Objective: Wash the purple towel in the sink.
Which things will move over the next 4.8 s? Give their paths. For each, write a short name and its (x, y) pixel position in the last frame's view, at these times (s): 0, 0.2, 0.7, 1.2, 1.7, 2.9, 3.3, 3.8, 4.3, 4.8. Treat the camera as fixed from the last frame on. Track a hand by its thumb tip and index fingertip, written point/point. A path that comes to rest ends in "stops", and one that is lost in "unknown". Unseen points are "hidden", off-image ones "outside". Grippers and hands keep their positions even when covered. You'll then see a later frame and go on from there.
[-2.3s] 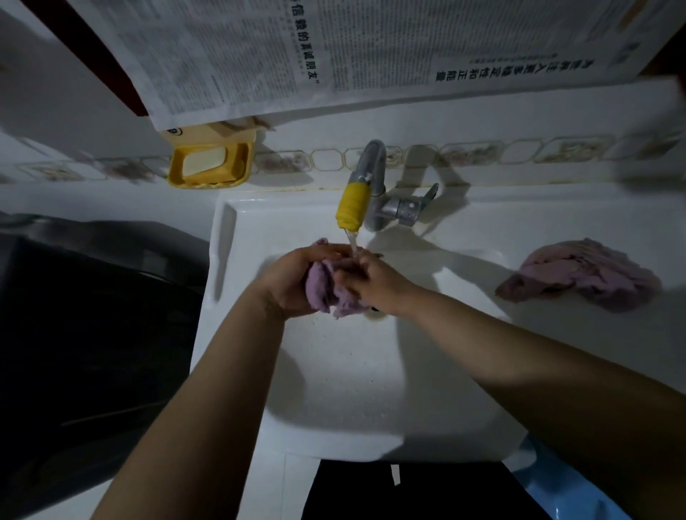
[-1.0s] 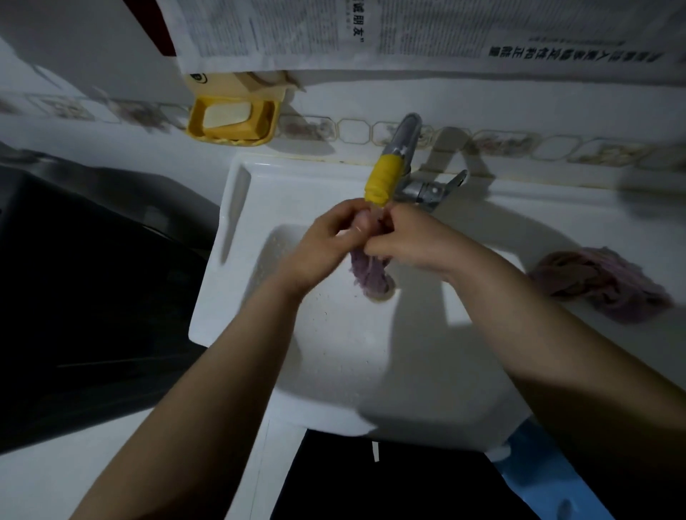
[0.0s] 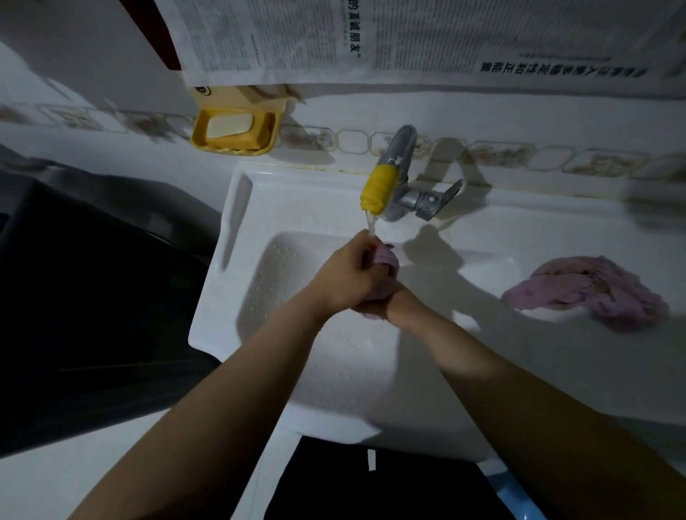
light purple towel: (383, 271) (368, 268) (362, 260) (367, 256) (357, 246) (356, 235) (370, 242) (359, 214) (356, 231) (388, 242)
left hand: (385, 262)/(383, 255) (351, 241)/(348, 231) (329, 259)/(335, 271) unknown
right hand: (350, 309)/(354, 289) (362, 289)/(375, 278) (377, 250)/(369, 243) (361, 216)/(355, 231) (376, 208)/(376, 223) (351, 196)/(343, 211) unknown

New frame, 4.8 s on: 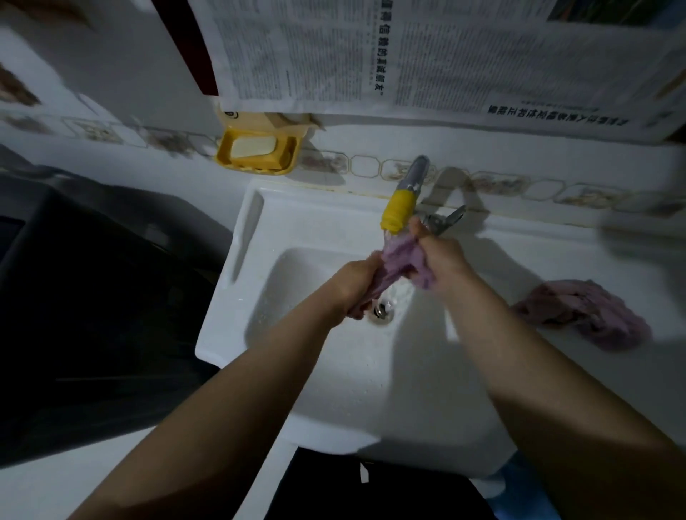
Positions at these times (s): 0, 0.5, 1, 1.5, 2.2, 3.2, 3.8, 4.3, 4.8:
light purple towel: (399, 261) (393, 274) (367, 301) (334, 306) (368, 332) (330, 312) (342, 284) (335, 278) (346, 279)
chrome faucet handle: (448, 220) (437, 229) stops
left hand: (381, 253)/(381, 286) (337, 275)/(331, 260) (356, 299)/(363, 343) (356, 317)/(361, 315) (363, 290)/(370, 280) (341, 361)/(339, 341) (359, 276)/(366, 248) (355, 262)/(353, 248) (375, 260)/(363, 241)
right hand: (405, 220)/(404, 247) (411, 289)/(429, 249) (377, 286)/(394, 288) (380, 309)/(365, 255) (340, 333)/(362, 336) (354, 282)/(326, 255) (325, 304)/(338, 303) (301, 304)/(331, 315) (311, 312)/(346, 328)

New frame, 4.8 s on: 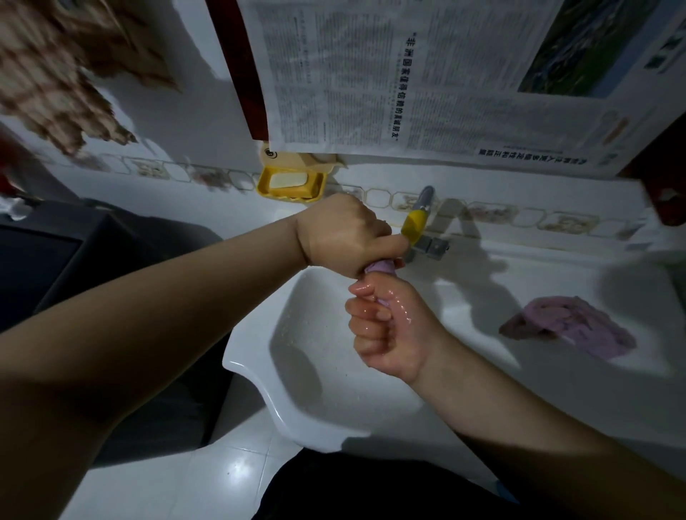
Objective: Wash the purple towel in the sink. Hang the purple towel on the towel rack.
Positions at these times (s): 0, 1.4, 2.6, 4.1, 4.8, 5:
light purple towel: (381, 269) (251, 269) outside outside outside outside
left hand: (400, 257)/(393, 240) (202, 203)/(226, 218) outside outside outside outside
right hand: (352, 295)/(384, 302) (274, 279)/(287, 289) outside outside outside outside

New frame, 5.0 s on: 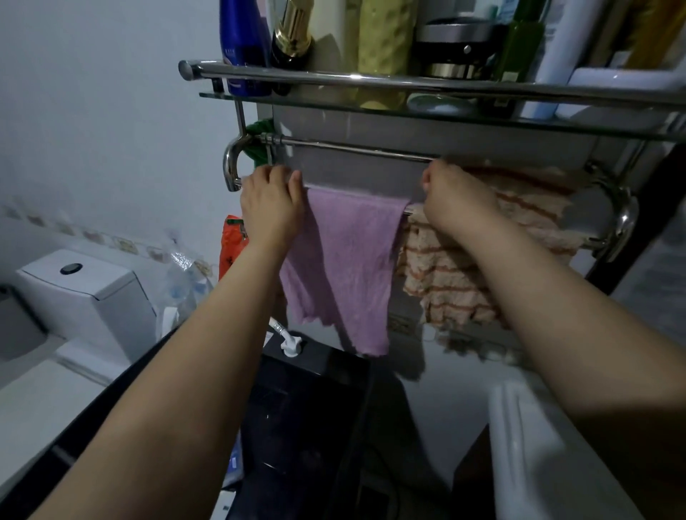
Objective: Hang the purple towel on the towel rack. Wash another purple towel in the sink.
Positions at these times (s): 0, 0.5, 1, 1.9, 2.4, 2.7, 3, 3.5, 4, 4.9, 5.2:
light purple towel: (341, 263) (344, 260) (373, 270) hidden hidden hidden hidden hidden hidden hidden hidden
left hand: (292, 174)/(283, 176) (317, 177)/(309, 176) (544, 378)/(536, 380) outside outside outside outside outside outside outside outside
right hand: (431, 181)/(427, 175) (398, 202)/(395, 193) (584, 380)/(565, 373) outside outside outside outside outside outside outside outside

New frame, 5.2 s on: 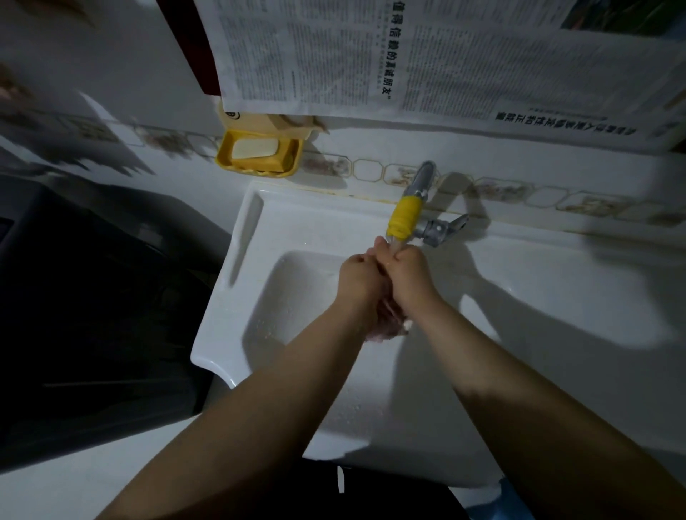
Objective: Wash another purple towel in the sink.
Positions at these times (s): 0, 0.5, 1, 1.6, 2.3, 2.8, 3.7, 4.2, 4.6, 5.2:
pinkish purple towel: (387, 315) (384, 295) (387, 307) (396, 299) (375, 298) (380, 304) (386, 310) (388, 293) (379, 283) (374, 281)
left hand: (368, 255)/(391, 265) (379, 279)/(372, 294) (379, 238)/(403, 264) (389, 247)/(404, 265) (359, 240)/(373, 265) (403, 248)/(385, 274) (372, 238)/(385, 248) (385, 245)/(401, 257) (377, 228)/(384, 265) (345, 242)/(348, 271)
right hand: (373, 235)/(361, 259) (396, 237)/(389, 244) (380, 224)/(385, 255) (396, 222)/(395, 248) (366, 234)/(373, 266) (390, 243)/(389, 249) (377, 229)/(371, 251) (383, 223)/(382, 249) (396, 229)/(391, 238) (402, 245)/(398, 254)

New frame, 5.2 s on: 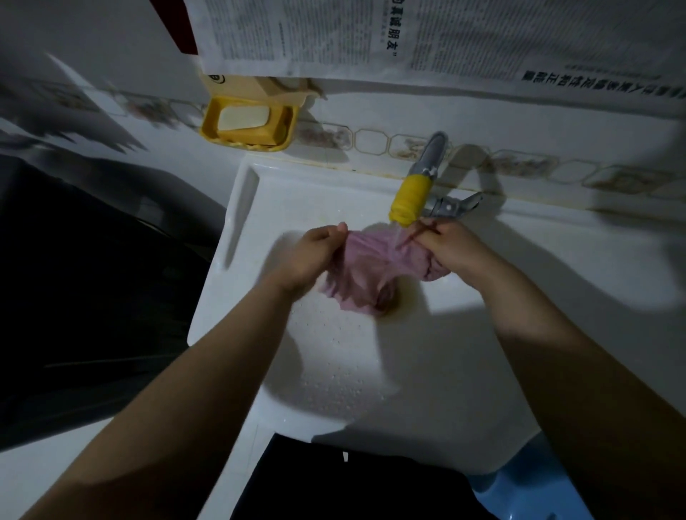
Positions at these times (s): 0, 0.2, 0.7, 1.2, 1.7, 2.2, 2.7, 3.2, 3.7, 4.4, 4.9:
pinkish purple towel: (375, 266) (371, 281) (380, 281) (382, 279) (388, 258) (386, 300) (387, 284) (386, 279) (395, 284) (391, 288) (384, 266)
left hand: (344, 223)/(348, 255) (355, 224)/(375, 243) (369, 224)/(385, 236) (383, 236)/(394, 256) (368, 232)/(385, 232) (379, 232)/(396, 255) (383, 237)/(397, 251) (379, 249)/(395, 266) (390, 249)/(393, 270) (386, 224)/(407, 263) (354, 202)/(345, 228)
right hand: (406, 226)/(402, 236) (351, 225)/(363, 253) (378, 199)/(375, 230) (381, 222)/(383, 234) (424, 220)/(418, 229) (390, 221)/(380, 246) (409, 221)/(405, 252) (397, 230)/(391, 245) (398, 223)/(386, 231) (407, 203)/(397, 221) (418, 214)/(409, 229)

